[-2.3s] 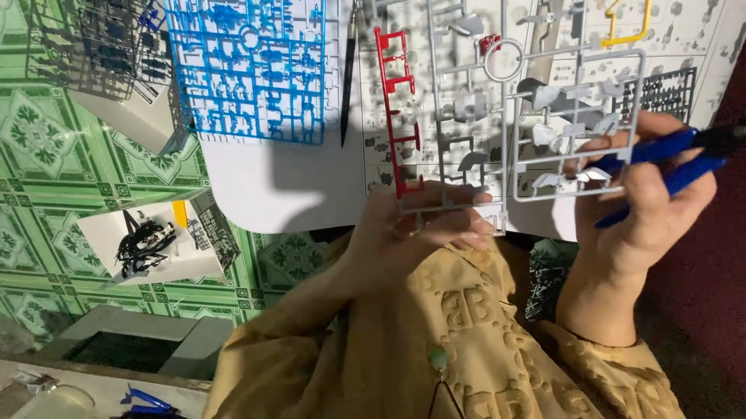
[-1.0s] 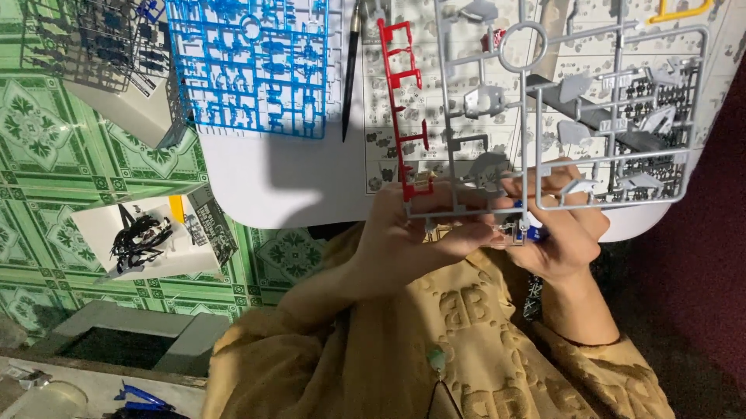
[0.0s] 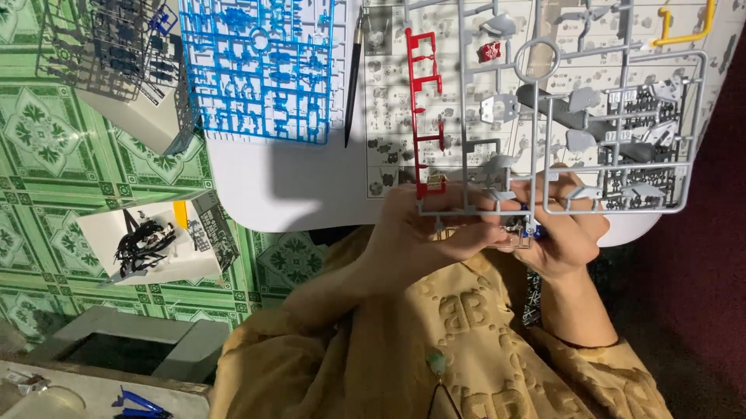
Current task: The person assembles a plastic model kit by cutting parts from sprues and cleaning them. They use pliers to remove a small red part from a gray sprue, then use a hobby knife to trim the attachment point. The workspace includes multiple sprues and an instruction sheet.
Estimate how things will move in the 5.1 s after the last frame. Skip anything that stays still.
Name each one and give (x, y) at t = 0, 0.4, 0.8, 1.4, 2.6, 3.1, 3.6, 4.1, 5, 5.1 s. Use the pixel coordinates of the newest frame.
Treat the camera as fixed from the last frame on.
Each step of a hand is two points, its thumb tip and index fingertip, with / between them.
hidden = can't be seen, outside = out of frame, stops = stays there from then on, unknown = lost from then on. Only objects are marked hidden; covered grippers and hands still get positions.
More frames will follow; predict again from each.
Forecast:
gray sprue with red and yellow sections: (548, 84) (554, 87) (554, 88) (555, 90) (539, 88) (600, 126) (565, 166) (542, 301) (523, 322) (520, 321)
blue-handled cutting pliers: (530, 230) (532, 230) (531, 229) (529, 227) (535, 223) (717, 147) (589, 230) (566, 202) (542, 211) (540, 210)
left hand: (496, 234)/(499, 214) (500, 234)/(505, 214) (501, 235)/(510, 209) (501, 232)/(508, 209) (491, 230)/(503, 201) (449, 198)/(469, 201) (409, 156)/(415, 151) (472, 211)/(481, 216) (485, 231)/(483, 248) (485, 231)/(479, 249)
right hand: (506, 239)/(529, 178) (510, 222)/(515, 220) (534, 197)/(517, 202) (534, 208)/(519, 208) (521, 202)/(524, 204) (669, 159)/(678, 112) (591, 237)/(586, 200) (550, 211)/(536, 160) (524, 228)/(504, 165) (528, 233)/(505, 166)

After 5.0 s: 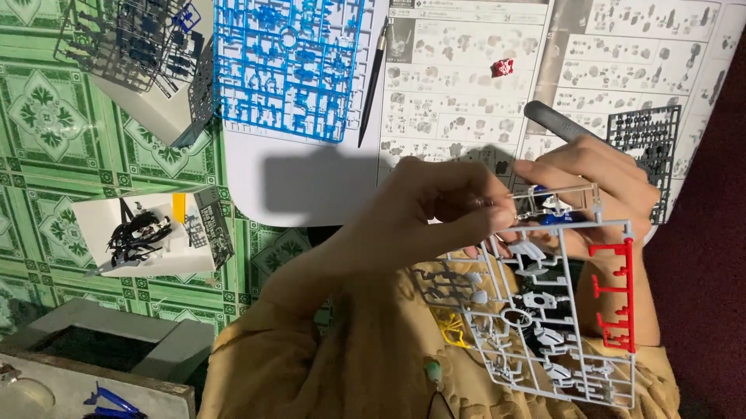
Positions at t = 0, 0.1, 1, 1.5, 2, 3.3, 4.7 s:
gray sprue with red and yellow sections: (539, 303) (535, 301) (522, 302) (527, 304) (534, 309) (533, 310) (505, 225)
blue-handled cutting pliers: (552, 209) (550, 208) (546, 209) (550, 209) (554, 212) (548, 214) (573, 207)
left hand: (506, 217)/(501, 235) (506, 217)/(498, 236) (506, 226)/(506, 241) (510, 226)/(505, 241) (515, 231)/(509, 244) (517, 232)/(512, 247) (442, 180)/(445, 185)
right hand: (536, 223)/(518, 167) (541, 228)/(518, 168) (540, 229)/(522, 170) (545, 231)/(525, 173) (545, 232)/(525, 171) (537, 234)/(522, 179) (531, 220)/(522, 217)

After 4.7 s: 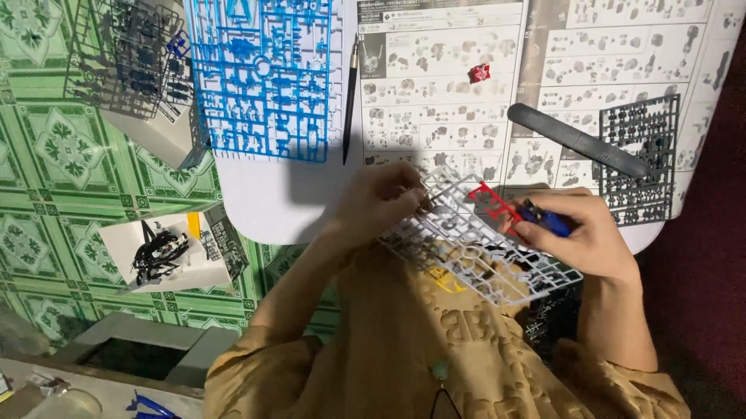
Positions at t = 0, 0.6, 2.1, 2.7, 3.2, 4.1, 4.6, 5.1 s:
gray sprue with red and yellow sections: (478, 242) (483, 217) hidden (649, 81) (634, 47) stops
blue-handled cutting pliers: (548, 220) (551, 175) hidden (553, 30) (566, 38) stops
black hobby knife: (350, 100) (350, 100) (350, 100) (350, 100) (343, 103) (476, 142) outside outside
left hand: (420, 194)/(424, 199) (414, 160)/(412, 178) (420, 119)/(430, 126) (402, 174)/(395, 177) (349, 226)/(354, 222) (355, 294)/(349, 285) (544, 369)/(536, 343) unknown
right hand: (516, 227)/(507, 225) (523, 191)/(516, 195) unknown

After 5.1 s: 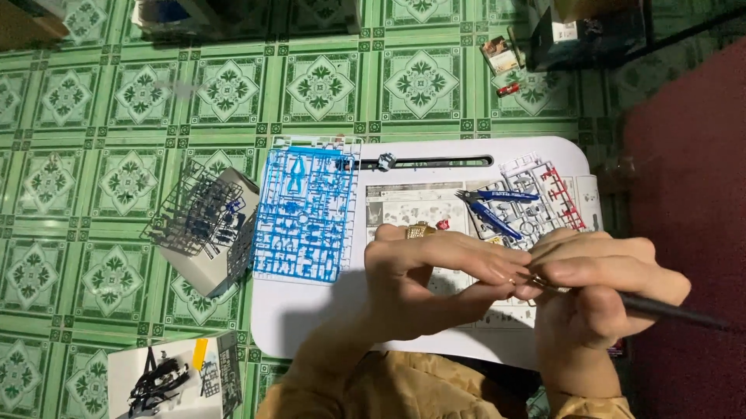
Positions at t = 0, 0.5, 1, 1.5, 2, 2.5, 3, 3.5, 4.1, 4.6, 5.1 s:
black hobby knife: (629, 301) (607, 293) (610, 292) (611, 294) (609, 292) (609, 282) (608, 277) stops
tiny clear plastic part: (521, 277) (501, 261) (501, 263) (501, 269) (501, 275) stops
left hand: (508, 300)/(501, 278) (497, 277)/(492, 252) (497, 283)/(495, 262) (496, 287)/(496, 266) (498, 284)/(495, 267) (500, 294)/(494, 266) (494, 298)/(492, 269) stops
right hand: (592, 287)/(553, 271) (566, 283)/(554, 265) (562, 282)/(551, 266) (560, 287)/(548, 269) (557, 290)/(544, 273) (556, 284)/(538, 273) (560, 281)/(542, 272) (555, 278)/(539, 273) stops

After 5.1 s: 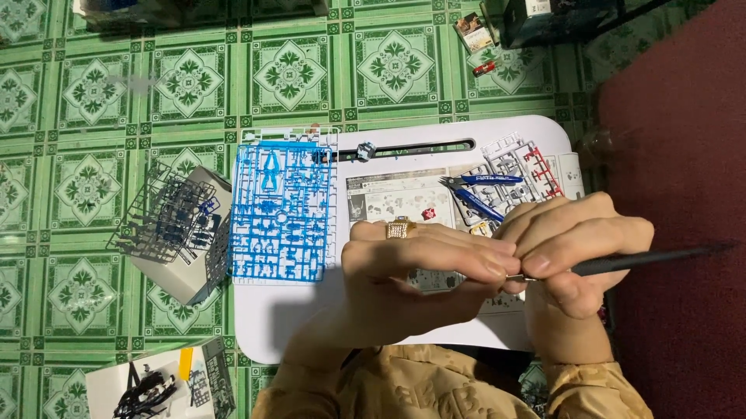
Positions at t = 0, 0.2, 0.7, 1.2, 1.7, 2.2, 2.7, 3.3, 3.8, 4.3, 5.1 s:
black hobby knife: (614, 263) (615, 263) (614, 255) (599, 331) (616, 320) (614, 322) (614, 317) (621, 305) (620, 310) (618, 304) (615, 302)
tiny clear plastic part: (507, 277) (508, 278) (513, 285) (499, 263) (504, 263) (504, 259) (505, 254) (507, 262) (503, 267) stops
left hand: (493, 303)/(492, 270) (494, 304)/(493, 272) (501, 308)/(499, 275) (495, 265)/(487, 269) (499, 256)/(488, 259) (501, 267)/(488, 262) (500, 270)/(494, 251) (498, 274)/(491, 258) (496, 276)/(489, 261) (498, 278)/(489, 260) (492, 279)/(488, 252)
right hand: (553, 274)/(534, 264) (553, 275)/(534, 267) (563, 278)/(538, 272) (563, 325)/(553, 277) (587, 295)/(571, 262) (578, 304)/(562, 264) (579, 298)/(563, 259) (563, 287)/(552, 262) (554, 296)/(539, 270) (553, 290)/(537, 266) (547, 292)/(543, 266)

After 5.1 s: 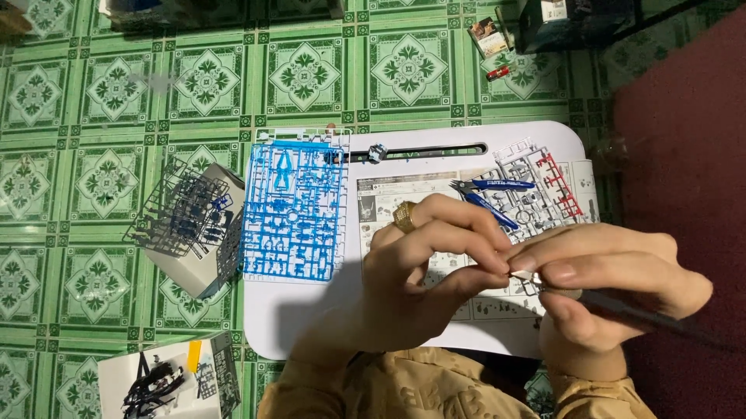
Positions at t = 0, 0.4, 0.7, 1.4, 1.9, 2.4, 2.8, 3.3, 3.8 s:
black hobby knife: (624, 310) (619, 304) (621, 299) (619, 294) (619, 294) stops
left hand: (499, 282)/(496, 255) (503, 282)/(501, 258) (507, 280)/(506, 263) (506, 287)/(505, 266) stops

